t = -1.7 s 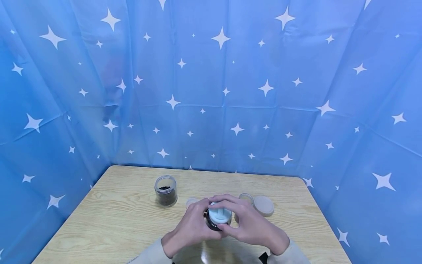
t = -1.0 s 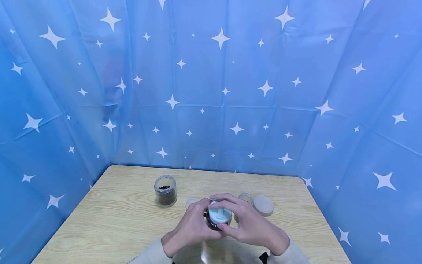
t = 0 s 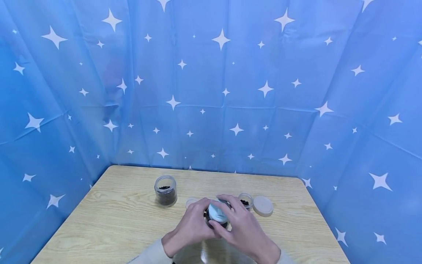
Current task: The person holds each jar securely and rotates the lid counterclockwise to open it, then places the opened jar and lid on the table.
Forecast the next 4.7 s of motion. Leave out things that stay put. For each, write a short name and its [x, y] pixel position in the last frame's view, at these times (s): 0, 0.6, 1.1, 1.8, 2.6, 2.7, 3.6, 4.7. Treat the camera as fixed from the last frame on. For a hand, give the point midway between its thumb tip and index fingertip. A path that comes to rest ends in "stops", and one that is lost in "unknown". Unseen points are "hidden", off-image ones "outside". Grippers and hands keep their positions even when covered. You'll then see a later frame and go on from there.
right hand: [215, 212] [214, 212] [213, 214] [216, 221] [214, 214] [214, 214] [215, 212] [219, 220]

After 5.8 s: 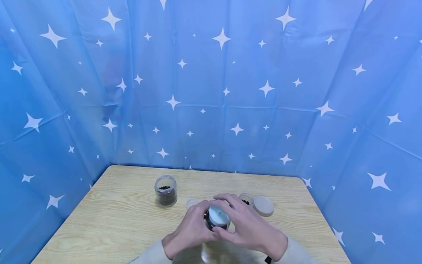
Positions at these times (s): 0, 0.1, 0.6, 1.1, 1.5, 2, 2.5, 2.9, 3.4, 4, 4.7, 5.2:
right hand: [216, 216] [216, 216] [215, 216] [215, 217] [217, 217] [220, 224] [221, 225] [221, 225] [214, 223] [214, 217] [217, 218] [221, 224]

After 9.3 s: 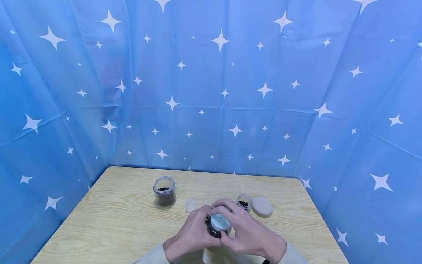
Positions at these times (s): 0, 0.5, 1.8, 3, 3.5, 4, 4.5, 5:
round glass jar with dark contents: [215, 227] [216, 227] [215, 226] [214, 228] [212, 226] [210, 223] [207, 219] [205, 218]
light blue lid: [221, 221] [221, 221] [221, 219] [222, 219] [226, 219] [232, 220] [233, 227] [231, 235]
left hand: [229, 228] [231, 227] [228, 227] [228, 229] [227, 227] [223, 225] [218, 222] [216, 220]
right hand: [219, 225] [218, 224] [217, 220] [221, 224] [224, 222] [229, 222] [230, 230] [228, 238]

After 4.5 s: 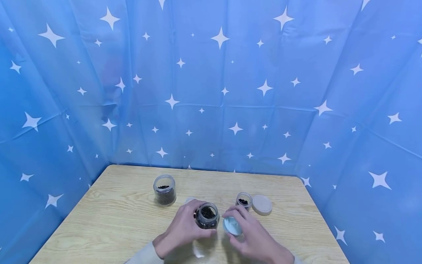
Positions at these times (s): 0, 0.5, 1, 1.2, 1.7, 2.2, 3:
light blue lid: [233, 225] [231, 233] stops
right hand: [230, 227] [227, 236] [227, 236] [226, 237] [229, 234] [231, 233] [232, 228]

